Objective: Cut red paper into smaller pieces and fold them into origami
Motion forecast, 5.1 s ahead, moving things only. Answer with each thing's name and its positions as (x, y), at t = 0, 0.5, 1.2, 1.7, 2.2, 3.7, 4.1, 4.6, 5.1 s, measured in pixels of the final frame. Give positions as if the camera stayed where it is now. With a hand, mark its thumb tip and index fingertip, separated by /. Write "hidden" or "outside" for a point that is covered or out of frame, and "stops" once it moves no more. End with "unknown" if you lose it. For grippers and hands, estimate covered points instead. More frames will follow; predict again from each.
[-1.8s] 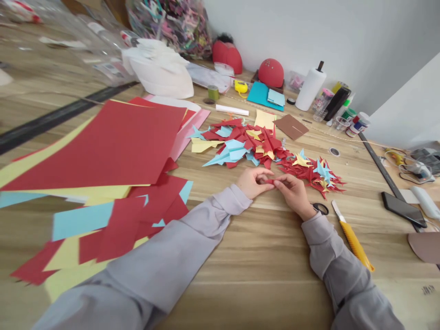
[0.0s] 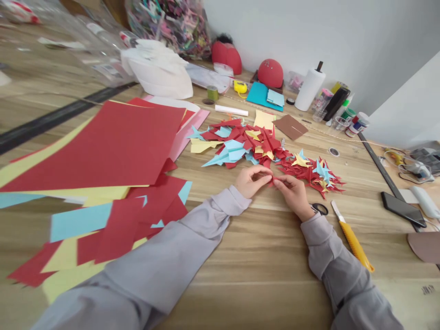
small red origami star: (271, 180) (273, 182) (267, 177) (273, 177) (270, 176) (267, 179) (270, 178) (270, 184) (271, 190)
left hand: (271, 177)/(272, 176) (275, 188)/(275, 170) (274, 182)/(271, 174) (272, 179)/(268, 170) (269, 172)/(270, 169) (268, 181)/(267, 178) (271, 186)/(274, 186) (272, 188)/(274, 185) (274, 197)/(273, 194)
right hand: (273, 181)/(273, 183) (277, 177)/(276, 192) (272, 183)/(273, 186) (282, 175)/(278, 187) (276, 180)/(276, 180) (269, 186)/(267, 185) (275, 183)/(271, 181) (275, 186)/(270, 185) (276, 192)/(271, 191)

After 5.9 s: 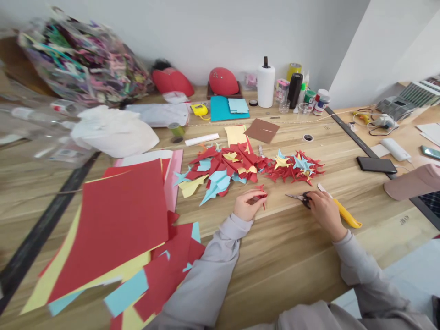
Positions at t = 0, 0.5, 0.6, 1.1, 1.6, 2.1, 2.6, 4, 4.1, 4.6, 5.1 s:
black-handled scissors: (302, 199) (298, 205) (299, 205) (285, 222) (282, 220) stops
right hand: (311, 199)/(304, 198) (302, 210)/(302, 204) (302, 211)/(300, 209) (284, 224)/(271, 216) (285, 215)/(268, 225) (281, 218)/(269, 225) (280, 219)/(269, 226) (280, 219)/(275, 229) (281, 219)/(275, 229) (279, 220)/(275, 230) (277, 223)/(273, 230)

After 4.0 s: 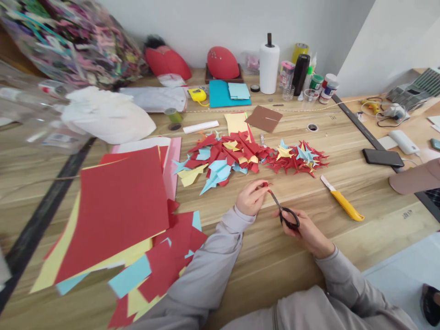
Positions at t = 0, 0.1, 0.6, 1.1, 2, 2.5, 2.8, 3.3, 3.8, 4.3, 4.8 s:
left hand: (264, 191)/(271, 189) (264, 191)/(270, 189) (263, 190)/(270, 189) (264, 190)/(270, 189) (267, 189)/(270, 186) (268, 190)/(265, 192) (269, 192)/(267, 190) (272, 193)/(272, 190) (272, 193)/(272, 191) (273, 194)/(274, 192) (268, 192)/(274, 191)

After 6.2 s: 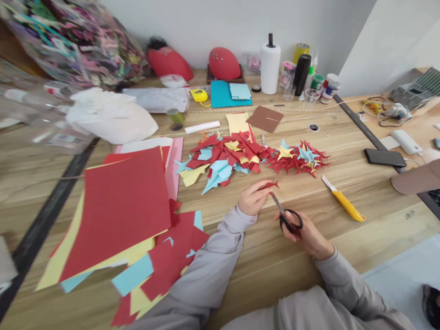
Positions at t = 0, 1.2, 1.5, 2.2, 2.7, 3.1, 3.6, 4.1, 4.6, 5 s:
small red origami star: (272, 185) (271, 185) (271, 185) (267, 183) (268, 182) (266, 182) (264, 181) (259, 177) (259, 179) (254, 175)
black-handled scissors: (285, 214) (284, 215) (284, 215) (292, 214) (309, 198) (312, 197) (315, 199) stops
left hand: (267, 192)/(275, 190) (267, 192)/(274, 190) (267, 192)/(274, 190) (266, 187)/(269, 186) (266, 189)/(271, 186) (264, 188)/(269, 187) (262, 189)/(268, 186) (259, 182)/(262, 181) (259, 182)/(262, 181) (256, 178)/(256, 177)
right hand: (285, 211)/(274, 222) (285, 212)/(277, 223) (285, 212)/(277, 224) (285, 214)/(280, 212) (314, 206)/(314, 200) (319, 201)/(318, 192) (265, 190)/(263, 191) (265, 184)/(264, 189) (263, 184)/(262, 185) (276, 177)/(274, 185)

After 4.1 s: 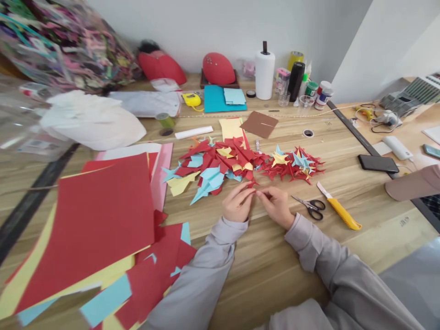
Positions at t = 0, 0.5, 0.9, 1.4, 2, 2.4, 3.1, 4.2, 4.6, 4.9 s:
small red origami star: (252, 185) (253, 187) (247, 183) (257, 191) (260, 196) (260, 197) (260, 197) (259, 192) stops
left hand: (252, 191)/(255, 190) (252, 191)/(255, 189) (249, 186)/(249, 185) (261, 195)/(257, 188) (266, 199)/(261, 193) (265, 198)/(260, 192) (265, 197)/(260, 191) (264, 194)/(263, 191) stops
right hand: (258, 192)/(257, 197) (256, 193)/(255, 193) (270, 186)/(268, 193) (267, 191)/(269, 188) (263, 193)/(261, 195) (263, 194)/(259, 195) (263, 193)/(260, 194) (263, 194)/(258, 192) (264, 193)/(261, 192) (265, 192)/(264, 193)

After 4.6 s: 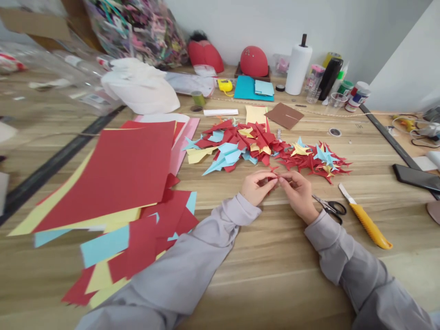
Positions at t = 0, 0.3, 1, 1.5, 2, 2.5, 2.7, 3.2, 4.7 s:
left hand: (279, 180)/(279, 179) (279, 179)/(279, 179) (279, 181)/(279, 181) (279, 180)/(279, 181) (276, 180)/(278, 182) (277, 181)/(278, 186) (277, 181)/(277, 187) (276, 184)/(273, 191) (274, 176)/(273, 185)

